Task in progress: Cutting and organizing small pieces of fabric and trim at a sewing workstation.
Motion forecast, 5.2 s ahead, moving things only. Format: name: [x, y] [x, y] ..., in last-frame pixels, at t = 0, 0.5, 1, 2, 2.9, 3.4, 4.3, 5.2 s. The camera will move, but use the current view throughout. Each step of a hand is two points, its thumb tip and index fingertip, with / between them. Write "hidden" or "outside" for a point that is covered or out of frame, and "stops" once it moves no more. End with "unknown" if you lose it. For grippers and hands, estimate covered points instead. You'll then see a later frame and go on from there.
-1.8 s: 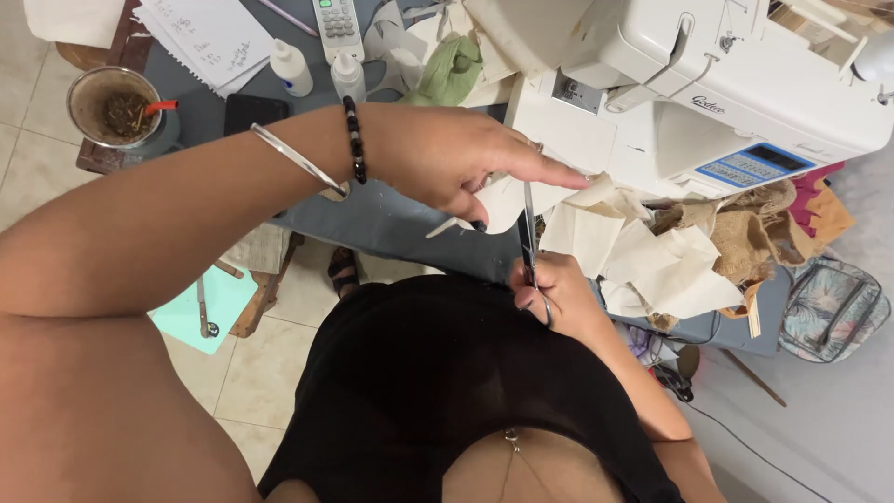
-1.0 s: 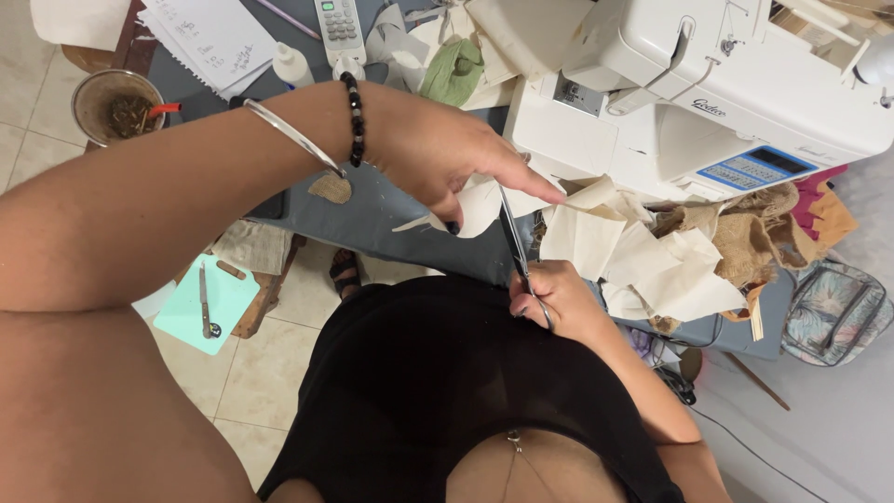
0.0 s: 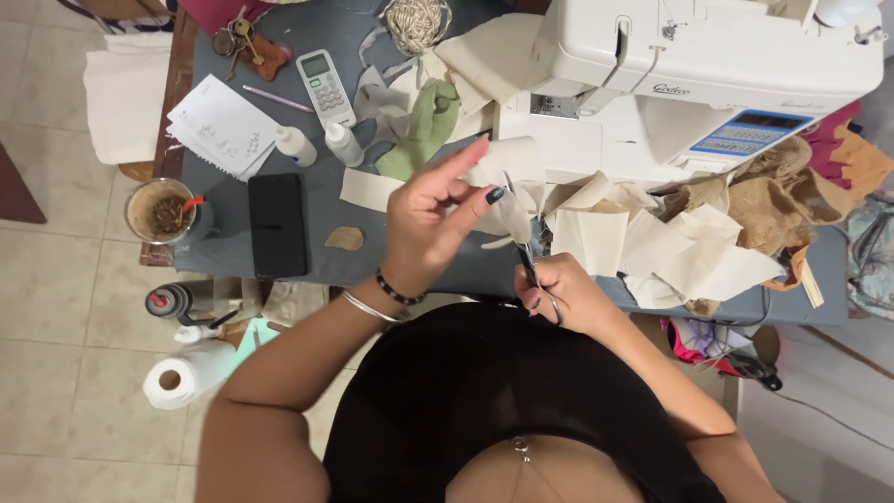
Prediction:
metal scissors: [525, 254] [499, 262] [524, 248] [532, 242] [522, 244] [530, 250] [531, 246] [555, 245]
cream fabric strip with scalloped edge: [508, 182] [481, 194] [495, 162] [513, 164] [505, 170] [509, 175] [508, 173] [532, 193]
left hand: [490, 197]/[475, 141] [442, 160]/[458, 110] [492, 192]/[495, 146] [507, 190]/[499, 135] [511, 202]/[492, 155] [514, 209]/[493, 159] [511, 210]/[486, 157] [526, 238]/[542, 174]
right hand: [520, 302]/[524, 307] [501, 320]/[515, 312] [525, 306]/[520, 295] [524, 293]/[513, 278] [512, 286]/[510, 280] [522, 292]/[516, 289] [515, 289]/[524, 293] [535, 305]/[530, 294]

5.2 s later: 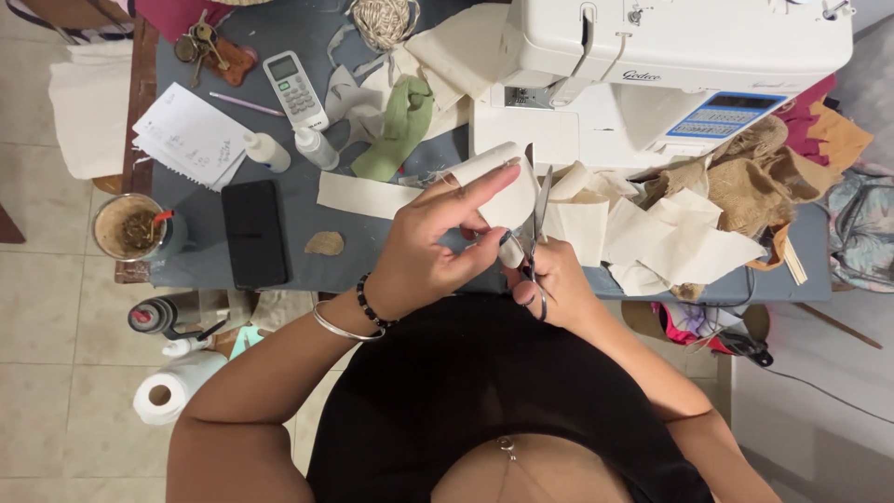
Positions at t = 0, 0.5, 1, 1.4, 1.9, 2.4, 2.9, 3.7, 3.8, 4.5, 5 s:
metal scissors: [534, 240] [535, 242] [536, 243] [536, 243] [532, 248] [528, 257] [519, 265] [507, 270] [506, 270] [515, 255] [569, 180]
cream fabric strip with scalloped edge: [503, 191] [500, 187] [498, 182] [494, 183] [483, 202] [465, 213] [455, 232] [435, 251] [440, 248] [469, 206] [480, 185]
left hand: [501, 237]/[511, 171] [491, 231]/[504, 163] [475, 224]/[518, 154] [466, 223]/[518, 151] [442, 235]/[528, 169] [421, 234]/[521, 164] [413, 251]/[524, 191] [407, 299]/[505, 209] [400, 277]/[505, 205] [454, 192]/[480, 141] [463, 185]/[455, 119]
right hand: [516, 303]/[513, 290] [516, 291]/[521, 288] [526, 288]/[529, 291] [527, 291]/[530, 293] [525, 293]/[533, 292] [525, 305]/[536, 305] [523, 315]/[531, 308] [517, 321]/[532, 319] [519, 320]/[530, 319] [532, 301]/[528, 310] [507, 236]/[500, 199]

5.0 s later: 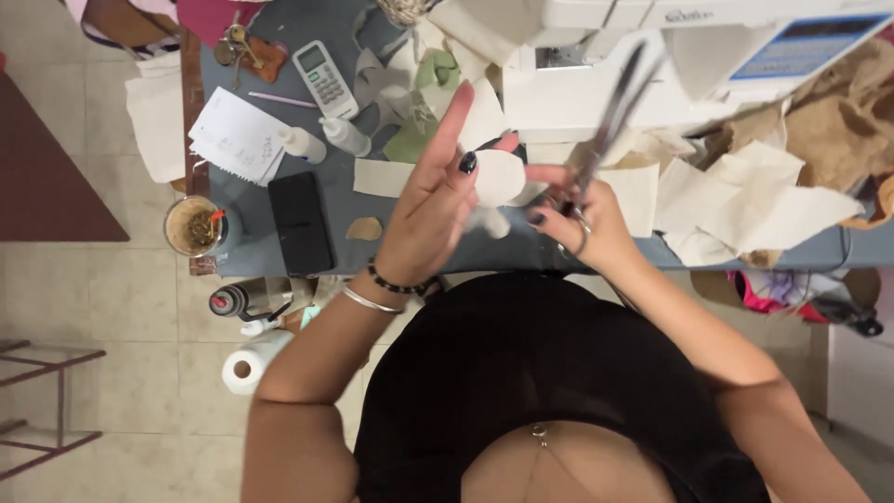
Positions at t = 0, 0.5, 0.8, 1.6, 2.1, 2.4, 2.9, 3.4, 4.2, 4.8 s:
metal scissors: [598, 148] [552, 161] [569, 194] [535, 218] [531, 214] [532, 214] [537, 216] [540, 216] [555, 212] [562, 211]
cream fabric strip with scalloped edge: [492, 165] [482, 177] [481, 152] [500, 139] [506, 145] [505, 147] [506, 144] [505, 142] [515, 164] [523, 165]
left hand: [472, 168]/[461, 96] [466, 174]/[441, 131] [471, 174]/[458, 128] [493, 166]/[474, 112] [507, 177]/[481, 125] [507, 179]/[480, 128] [511, 179]/[480, 123] [513, 177]/[482, 121] [523, 207]/[514, 139] [526, 210]/[524, 139]
right hand: [532, 213]/[524, 175] [517, 210]/[526, 210] [559, 241]/[557, 240] [533, 263]/[546, 261] [522, 251]/[529, 255] [525, 249]/[533, 259] [525, 249]/[534, 263] [526, 252]/[535, 266] [541, 264]/[542, 259] [547, 259]/[548, 252]

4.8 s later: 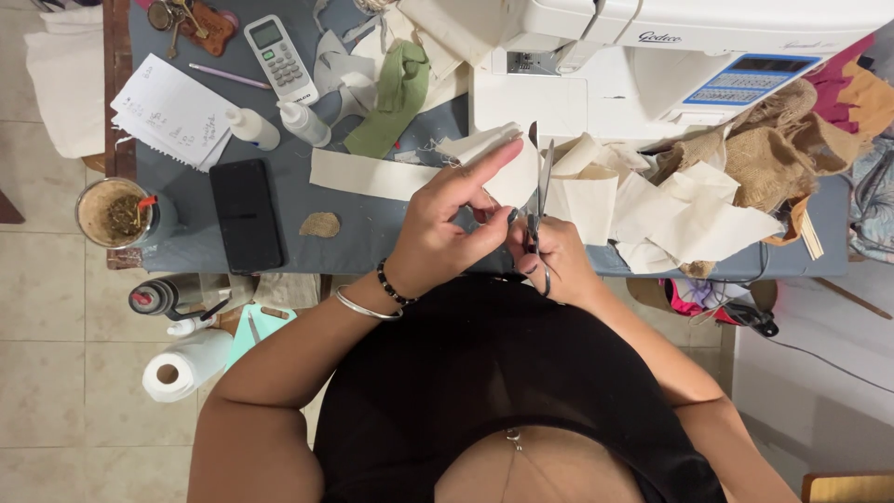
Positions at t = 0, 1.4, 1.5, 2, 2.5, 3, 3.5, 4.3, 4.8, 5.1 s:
metal scissors: [535, 218] [530, 240] [526, 249] [529, 251] [528, 249] [526, 250] [526, 251] [522, 256] [526, 253] [529, 246]
cream fabric strip with scalloped edge: [506, 170] [487, 179] [486, 192] [480, 202] [469, 211] [473, 212] [461, 221] [461, 224] [455, 220] [481, 179]
left hand: [505, 215]/[511, 144] [440, 222]/[522, 155] [433, 230]/[525, 165] [429, 236]/[524, 179] [420, 242]/[517, 178] [427, 244]/[524, 174] [406, 245]/[511, 196] [437, 239]/[517, 196] [453, 248]/[512, 184] [462, 179]/[498, 161]
right hand: [520, 266]/[517, 258] [525, 282]/[535, 283] [529, 297]/[532, 286] [531, 297]/[536, 290] [526, 287]/[537, 288] [524, 291]/[534, 290] [533, 296]/[545, 296] [532, 302]/[547, 298] [536, 297]/[544, 301] [539, 290]/[552, 292]

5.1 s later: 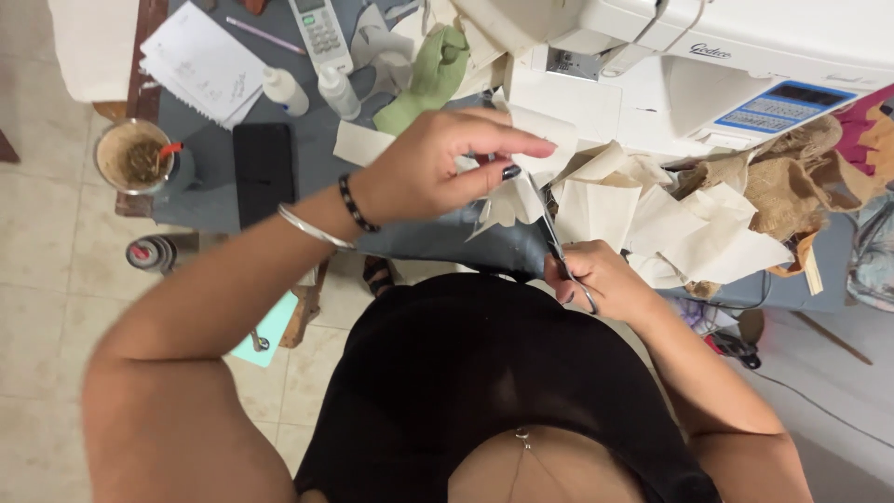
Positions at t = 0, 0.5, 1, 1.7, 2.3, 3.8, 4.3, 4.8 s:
metal scissors: [553, 243] [548, 236] [543, 229] [540, 213] [548, 213] [559, 234] [551, 241] [553, 247]
cream fabric strip with scalloped edge: [528, 165] [543, 141] [532, 146] [538, 134] [545, 126] [531, 172] [510, 185] [498, 197]
left hand: [508, 163]/[548, 150] [522, 155]/[541, 112] [530, 174]/[535, 114] [543, 174]/[528, 116] [541, 160]/[531, 103] [497, 208]/[561, 122] [464, 218]/[565, 142] [440, 214]/[561, 164]
right hand: [561, 286]/[569, 291] [546, 287]/[550, 285] [529, 265]/[530, 267] [523, 244]/[524, 262] [528, 250]/[528, 267] [547, 286]/[548, 283] [548, 284]/[556, 290] [553, 292]/[568, 298]

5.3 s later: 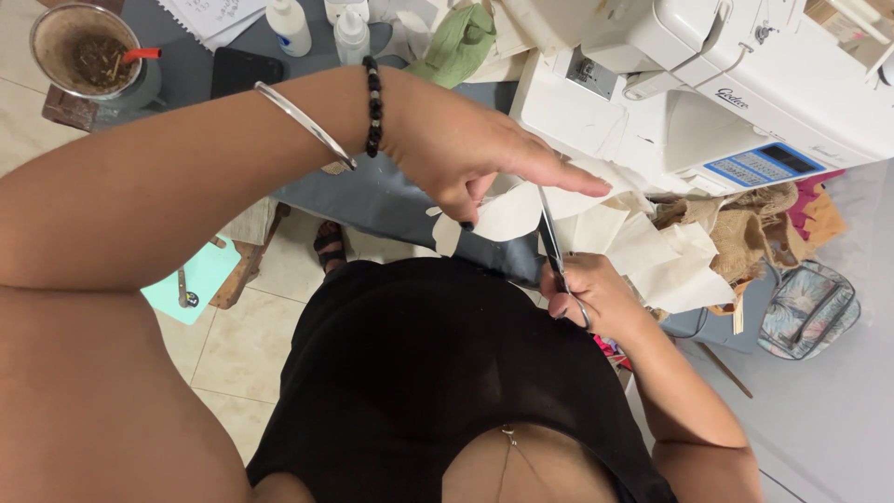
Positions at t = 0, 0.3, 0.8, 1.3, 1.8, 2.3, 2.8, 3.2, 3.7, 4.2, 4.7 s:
metal scissors: [555, 254] [554, 258] [555, 243] [559, 234] [555, 226] [569, 217] [569, 215] [570, 214] [591, 219] [595, 223] [594, 233]
cream fabric strip with scalloped edge: [525, 204] [523, 206] [582, 154] [593, 136] [600, 134] [595, 121] [596, 118] [604, 120] [631, 143] [625, 156] [611, 160]
left hand: [475, 225]/[604, 187] [470, 226]/[599, 183] [549, 142]/[595, 140] [561, 167]/[591, 117] [574, 177]/[596, 126] [572, 174]/[588, 124] [571, 173]/[584, 123] [580, 173]/[597, 120] [588, 194]/[631, 149] [578, 193]/[630, 154] [564, 187]/[619, 160]
right hand: [560, 301]/[557, 302] [558, 306]/[558, 307] [565, 292]/[561, 300] [547, 284]/[540, 280] [535, 258]/[531, 258] [549, 248]/[520, 273] [549, 239]/[525, 269] [544, 239]/[530, 267] [569, 259]/[548, 259] [576, 257]/[553, 264] [571, 268]/[560, 280]

